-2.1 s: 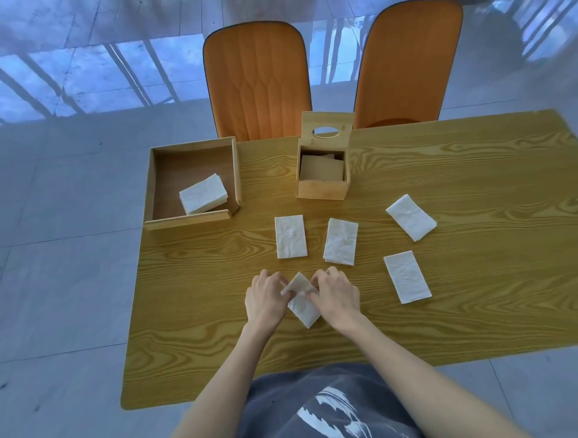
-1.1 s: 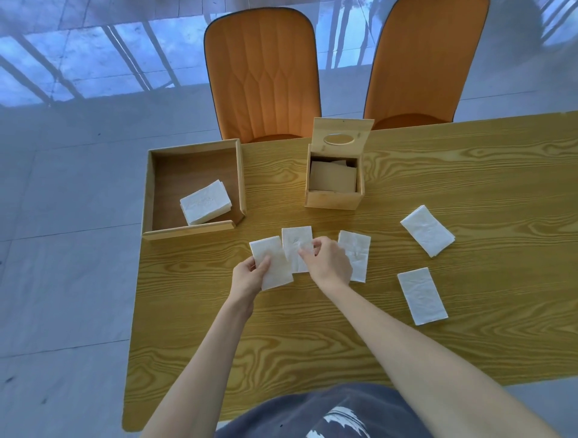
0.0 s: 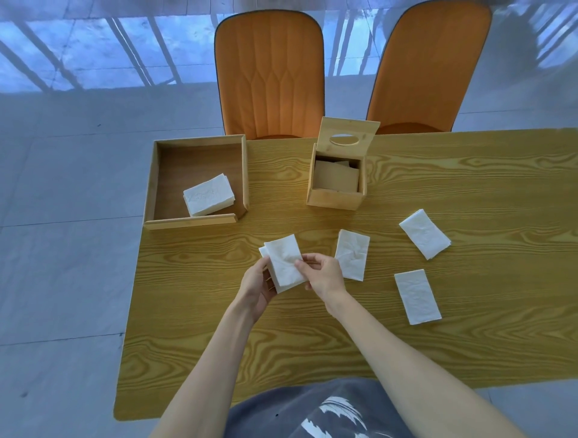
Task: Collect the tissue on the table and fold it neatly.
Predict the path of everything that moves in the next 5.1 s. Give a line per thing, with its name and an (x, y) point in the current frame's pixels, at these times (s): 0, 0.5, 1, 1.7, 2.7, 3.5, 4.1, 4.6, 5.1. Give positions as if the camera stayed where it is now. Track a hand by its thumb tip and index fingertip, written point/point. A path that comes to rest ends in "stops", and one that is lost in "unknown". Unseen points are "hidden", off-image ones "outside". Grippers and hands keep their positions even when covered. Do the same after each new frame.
folded white tissue: (274, 269) (285, 273) (295, 277) hidden hidden hidden hidden hidden hidden
folded white tissue: (286, 261) (298, 269) (306, 275) (303, 282) hidden hidden hidden hidden hidden
folded white tissue: (352, 255) (352, 255) (349, 255) (330, 274) (344, 295) (360, 297) hidden hidden hidden
folded white tissue: (417, 296) (417, 296) (417, 296) (417, 296) (417, 296) (413, 298) (372, 296) (363, 288) (366, 276)
left hand: (272, 258)/(284, 257) (295, 269)/(297, 265) (309, 277)/(304, 269) (303, 282)/(308, 276) (338, 298)/(333, 287) (353, 297)/(350, 289) (350, 297)/(349, 290) (367, 291)/(354, 283) (359, 277)/(355, 271)
right hand: (296, 259)/(298, 257) (329, 256)/(329, 258) (355, 252)/(367, 257) (339, 274)/(341, 272) (399, 284)/(398, 285) (419, 295)/(433, 294) (382, 291)/(383, 287) (371, 287)/(375, 284) (429, 234)/(427, 234)

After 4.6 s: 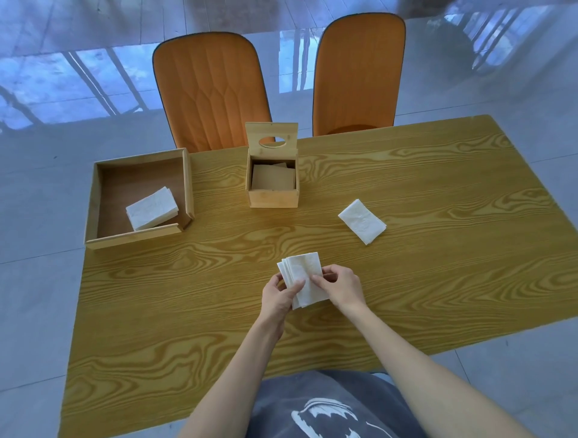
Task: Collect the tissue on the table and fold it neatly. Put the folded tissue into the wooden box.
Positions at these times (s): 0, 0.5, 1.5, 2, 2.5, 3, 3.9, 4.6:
folded white tissue: (305, 278) (308, 266) (301, 267) hidden hidden hidden hidden hidden
folded white tissue: (362, 221) (358, 218) (339, 242) (289, 273) (283, 270) (283, 276) (274, 206) (271, 171)
left hand: (307, 280)/(297, 275) (301, 269)/(298, 264) (293, 270)/(290, 266) (275, 271)/(286, 271) (277, 281)/(271, 270) (270, 285)/(271, 273) (256, 198)/(251, 195) (250, 160)/(249, 161)
right hand: (312, 276)/(317, 273) (363, 220)/(363, 221) (343, 244)/(340, 244) (294, 270)/(296, 270) (296, 280)/(302, 272) (299, 282)/(298, 273) (293, 201)/(297, 197) (290, 157)/(294, 164)

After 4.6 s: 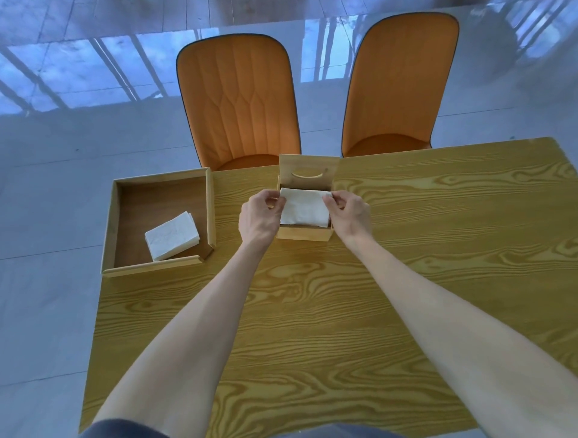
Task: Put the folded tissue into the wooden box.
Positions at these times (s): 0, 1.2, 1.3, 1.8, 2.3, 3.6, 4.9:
folded white tissue: (304, 208) (290, 205) (290, 205) (290, 205) (290, 205) (290, 205) hidden
stack of white tissues: (172, 236) (172, 236) (172, 236) (172, 236) (167, 235) (166, 236) (268, 205)
left hand: (282, 194)/(280, 193) (264, 208)/(265, 208) (252, 214)/(251, 214) (158, 232)/(150, 227) (152, 232)/(136, 226) (155, 248)/(153, 234) (251, 197)/(247, 197)
right hand: (327, 193)/(329, 198) (312, 201)/(312, 197) (292, 199)/(291, 198) (191, 232)/(188, 227) (185, 241)/(175, 238) (187, 231)/(184, 225) (291, 202)/(295, 202)

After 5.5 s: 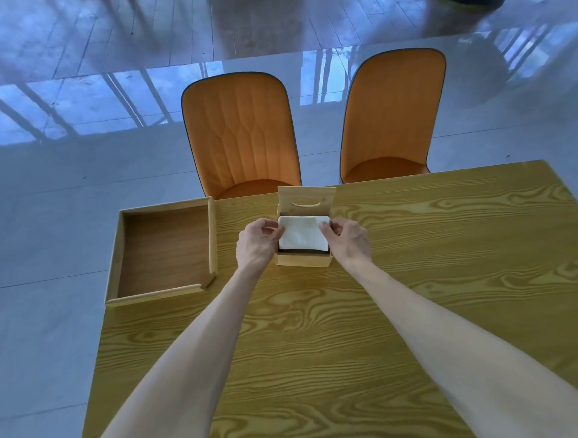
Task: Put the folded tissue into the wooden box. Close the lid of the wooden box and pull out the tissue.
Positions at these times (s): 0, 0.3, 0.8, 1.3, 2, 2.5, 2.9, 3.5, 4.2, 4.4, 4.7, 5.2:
wooden box lid with oval slot: (306, 200) (306, 200) (306, 201) (304, 215) (304, 230) stops
left hand: (283, 225)/(278, 225) (280, 224)/(272, 220) (281, 182)/(281, 193) (281, 216)/(280, 217) (287, 245)/(274, 233) (288, 252)/(275, 235) (291, 246)/(273, 231) stops
right hand: (323, 220)/(327, 233) (329, 220)/(338, 217) (334, 177)/(333, 194) (329, 211)/(334, 218) (327, 237)/(334, 235) (325, 244)/(335, 235) (319, 232)/(322, 222) (303, 225)/(301, 224) (308, 228)/(311, 225) (311, 226)/(315, 225) (302, 230)/(305, 216) (309, 219)/(309, 220)

